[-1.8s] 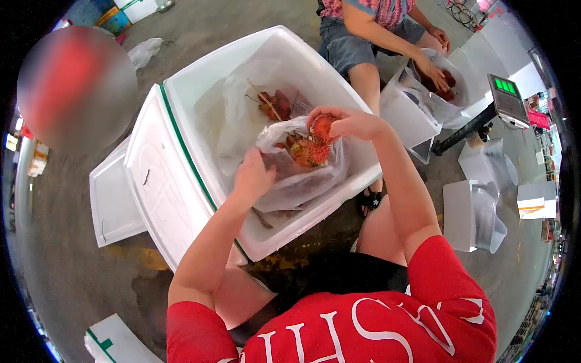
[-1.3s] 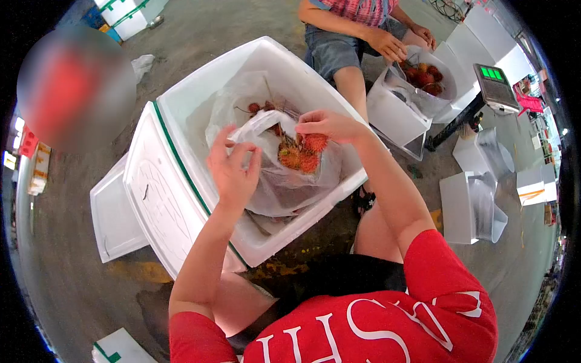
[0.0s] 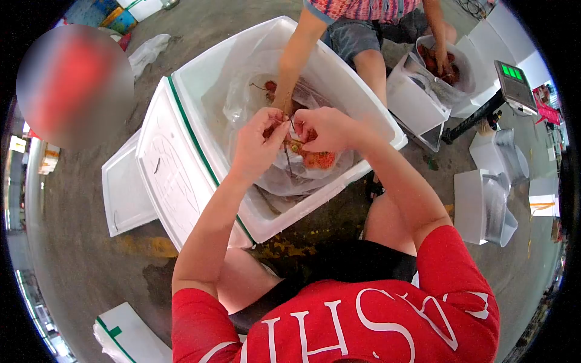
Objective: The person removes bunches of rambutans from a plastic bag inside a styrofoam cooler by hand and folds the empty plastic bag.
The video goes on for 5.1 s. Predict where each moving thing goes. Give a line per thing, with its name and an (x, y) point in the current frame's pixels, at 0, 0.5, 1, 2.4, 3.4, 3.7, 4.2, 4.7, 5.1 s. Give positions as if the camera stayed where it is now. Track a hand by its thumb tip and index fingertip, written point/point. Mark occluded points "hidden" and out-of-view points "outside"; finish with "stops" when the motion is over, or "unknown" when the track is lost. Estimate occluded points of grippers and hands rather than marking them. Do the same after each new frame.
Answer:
translucent plastic bag: (286, 168) (286, 168) (286, 168) (286, 168) (286, 168) (286, 168) (286, 168) (286, 168) (297, 157)
bunch of rambutans: (307, 152) (298, 160) (312, 162) (306, 139) (341, 141) (340, 157) (299, 170) (290, 148) (316, 103)
left hand: (283, 124)/(280, 120) (288, 128)/(287, 120) (257, 110)/(253, 106) (284, 118)/(286, 116) (220, 100)/(218, 94) (271, 129)/(276, 120) (272, 112)/(268, 115) (120, 54)/(103, 40) (273, 144)/(274, 133)
right hand: (306, 147)/(300, 129) (289, 134)/(289, 133) (292, 145)/(296, 144) (296, 109)/(290, 107) (312, 107)/(312, 112) (301, 132)/(298, 129) (284, 129)/(282, 130) (301, 99)/(291, 101) (329, 64)/(321, 65)

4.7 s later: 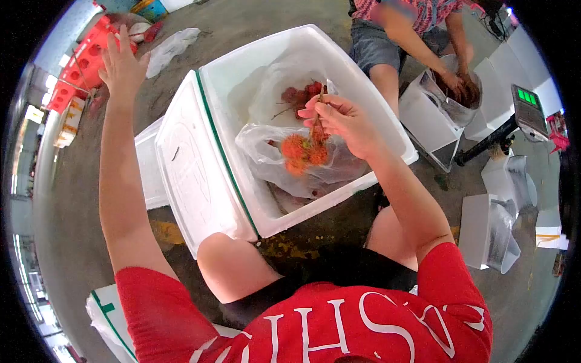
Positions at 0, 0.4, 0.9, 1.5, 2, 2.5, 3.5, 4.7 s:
translucent plastic bag: (286, 163) (309, 159) (305, 156) (296, 155) (307, 159) (313, 156) stops
bunch of rambutans: (304, 150) (333, 111) (383, 85) (373, 90) (322, 110) (338, 133) (366, 99) (360, 122)
left hand: (154, 43)/(139, 28) (289, 145)/(291, 135) (289, 190)/(292, 181) (338, 215)/(332, 195) (319, 201)/(313, 201) (342, 205)/(333, 189) (337, 142)/(340, 138) (315, 45)/(315, 51)
right hand: (318, 106)/(309, 107) (348, 76)/(340, 76) (422, 77)/(416, 75) (398, 64)/(390, 59) (341, 83)/(330, 81) (344, 107)/(343, 111) (389, 65)/(382, 65) (331, 78)/(326, 86)

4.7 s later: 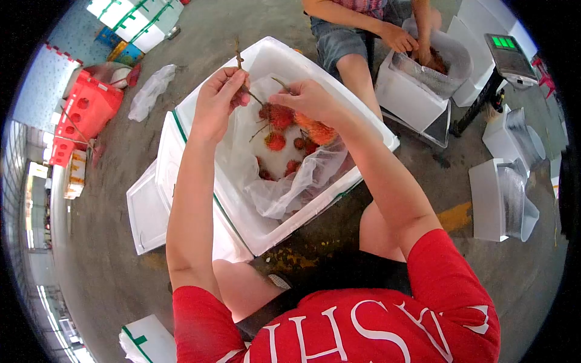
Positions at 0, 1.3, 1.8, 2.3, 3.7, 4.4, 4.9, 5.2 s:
bunch of rambutans: (315, 127) (311, 147) (307, 161) (309, 127) (297, 141) (285, 114) (273, 111) (286, 154)
left hand: (240, 71)/(245, 75) (246, 104)/(249, 89) (260, 126)/(258, 124) (157, 100)/(145, 86) (320, 220)/(325, 186) (316, 219)/(321, 185) (316, 219)/(320, 187) (307, 206)/(311, 183)
right hand: (270, 95)/(274, 101) (268, 125)/(265, 133) (268, 129)/(276, 134) (291, 87)/(290, 104) (276, 108)/(289, 116) (301, 72)/(298, 80) (293, 73)/(290, 78) (282, 134)/(291, 135)

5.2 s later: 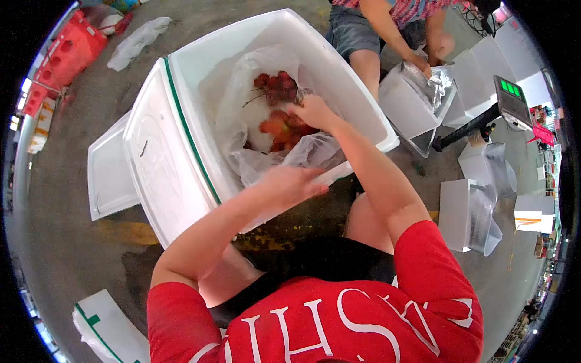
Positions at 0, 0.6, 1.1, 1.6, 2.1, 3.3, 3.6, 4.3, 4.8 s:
bunch of rambutans: (286, 127) (307, 128) (312, 99) (307, 122) (299, 120) (283, 86) (304, 124) (328, 107) (332, 105)
left hand: (308, 184)/(314, 161) (249, 84)/(245, 83) (276, 41)/(268, 39) (281, 73)/(273, 69) (173, 15)/(153, 5) (331, 185)/(321, 176) (326, 186)/(319, 174) (295, 153)/(295, 154) (273, 78)/(265, 81)
right hand: (289, 105)/(296, 108) (304, 110)/(311, 114) (304, 67)/(309, 78) (289, 86)/(291, 93) (298, 87)/(296, 96) (296, 61)/(291, 63) (299, 100)/(308, 98) (333, 83)/(341, 84) (333, 76)/(336, 82)

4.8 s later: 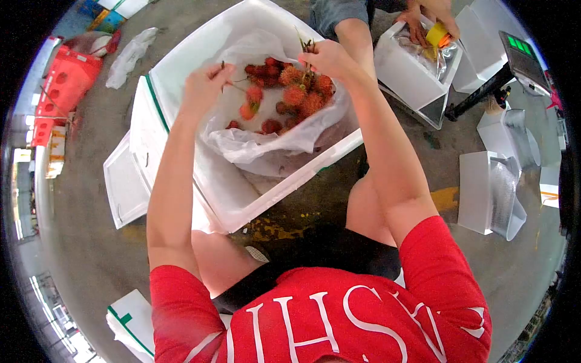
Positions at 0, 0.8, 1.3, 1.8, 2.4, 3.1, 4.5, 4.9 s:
bunch of rambutans: (306, 89) (284, 101) (293, 105) (297, 96) (302, 96) (294, 106) (282, 111) (293, 97)
left hand: (233, 76)/(229, 80) (269, 56)/(262, 49) (253, 123)/(254, 123) (237, 132)/(236, 126) (237, 84)/(241, 81) (269, 73)/(272, 59) (261, 79)/(263, 70) (240, 54)/(231, 49)
right hand: (300, 57)/(306, 62) (261, 73)/(270, 78) (273, 71)/(279, 74) (282, 61)/(290, 65) (282, 60)/(284, 65) (273, 79)/(276, 77) (266, 89)/(270, 87) (280, 72)/(284, 72)

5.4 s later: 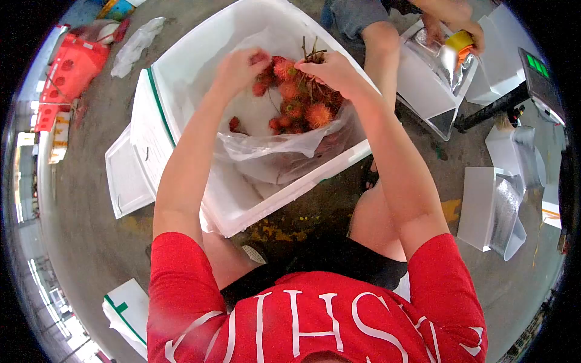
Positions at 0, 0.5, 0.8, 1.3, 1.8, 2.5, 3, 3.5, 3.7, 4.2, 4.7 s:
bunch of rambutans: (307, 93) (299, 95) (289, 94) (307, 68) (311, 67) (309, 86) (286, 107) (313, 99) (313, 88) (311, 90) (316, 92)
left hand: (263, 63)/(263, 59) (303, 42)/(302, 34) (291, 36)/(290, 33) (284, 96)/(279, 94) (290, 94)/(287, 95) (250, 53)/(257, 53) (274, 47)/(278, 51) (166, 14)/(160, 14) (263, 82)/(259, 81) (286, 149)/(290, 136) (242, 78)/(236, 73)
right hand: (300, 66)/(306, 70) (296, 66)/(296, 67) (298, 54)/(294, 56) (328, 37)/(328, 38) (327, 36)/(323, 41) (300, 56)/(301, 57) (272, 79)/(273, 79) (310, 75)/(315, 77) (322, 58)/(319, 62) (313, 60)/(312, 64) (313, 61)/(314, 68)

